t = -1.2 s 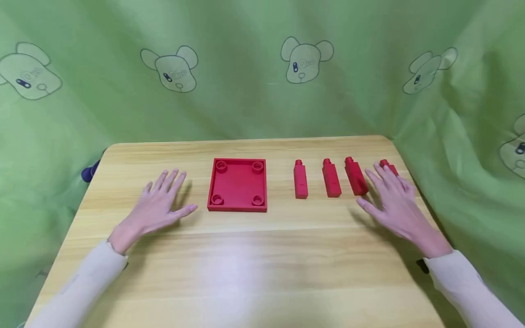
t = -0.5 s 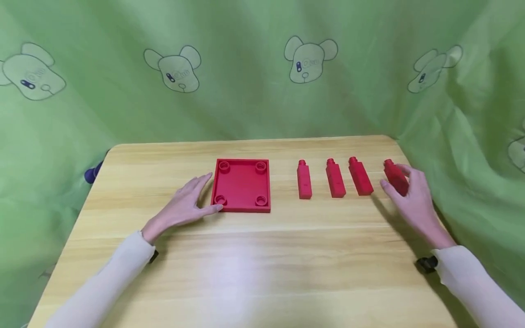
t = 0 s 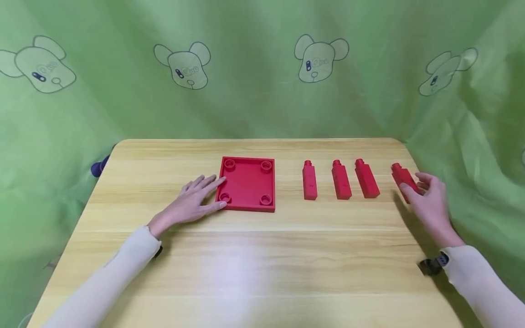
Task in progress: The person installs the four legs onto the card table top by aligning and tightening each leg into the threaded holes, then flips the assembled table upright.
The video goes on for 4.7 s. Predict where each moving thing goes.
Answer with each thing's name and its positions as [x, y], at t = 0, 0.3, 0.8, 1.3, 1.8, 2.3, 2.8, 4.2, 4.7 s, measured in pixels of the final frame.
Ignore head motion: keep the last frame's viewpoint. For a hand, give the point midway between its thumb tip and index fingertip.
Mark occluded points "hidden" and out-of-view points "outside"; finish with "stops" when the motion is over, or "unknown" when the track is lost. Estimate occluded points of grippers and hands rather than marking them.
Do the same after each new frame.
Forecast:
red plastic table leg: [405, 181] [405, 182] [406, 182] [409, 181] [412, 176] [404, 172] [380, 167] [312, 156] [286, 153]
right hand: [421, 179] [423, 184] [421, 188] [422, 185] [424, 178] [421, 172] [399, 166] [330, 154] [304, 149]

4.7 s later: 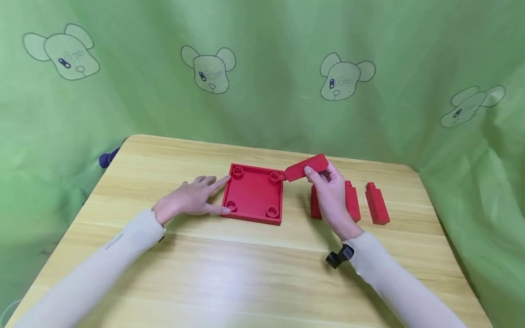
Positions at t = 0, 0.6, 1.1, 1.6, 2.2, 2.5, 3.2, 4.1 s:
red plastic table leg: [305, 169] [280, 161] [260, 157] [251, 156] [246, 156] [242, 158] [238, 160] [236, 161]
right hand: [320, 164] [295, 156] [273, 153] [265, 152] [259, 151] [256, 153] [253, 156] [251, 158]

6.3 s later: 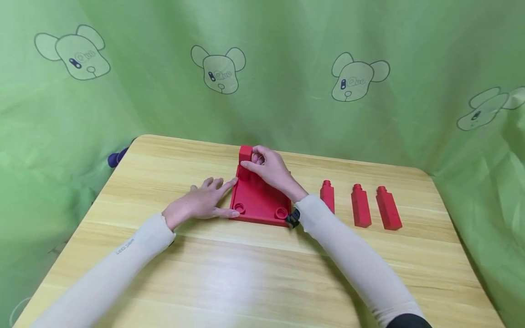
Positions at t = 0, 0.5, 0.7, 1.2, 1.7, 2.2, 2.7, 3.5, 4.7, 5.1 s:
right hand: [258, 161] [258, 161] [257, 162] [257, 161] [257, 160] [267, 158] [300, 161] [357, 180] [406, 209] [406, 216]

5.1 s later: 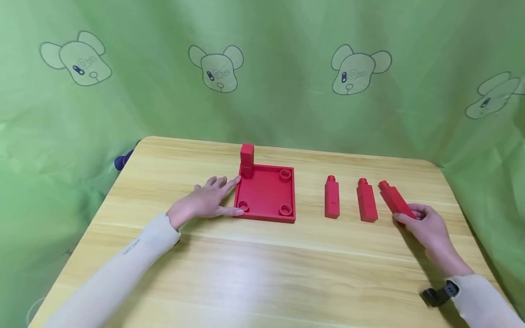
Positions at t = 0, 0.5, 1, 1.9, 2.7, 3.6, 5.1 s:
red plastic table leg: [397, 202] [405, 203] [413, 193] [392, 181] [342, 166] [303, 156] [288, 161]
right hand: [412, 209] [419, 208] [428, 195] [408, 175] [359, 160] [317, 152] [302, 158]

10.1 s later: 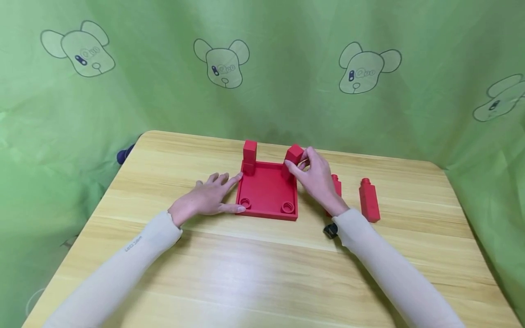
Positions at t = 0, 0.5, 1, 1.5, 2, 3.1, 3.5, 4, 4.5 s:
red plastic table leg: [369, 200] [369, 200] [369, 200] [369, 200] [369, 200] [372, 197] [381, 197] [382, 189] [352, 180]
right hand: [305, 163] [301, 160] [303, 159] [322, 164] [373, 179] [387, 206] [395, 199] [400, 184] [371, 174]

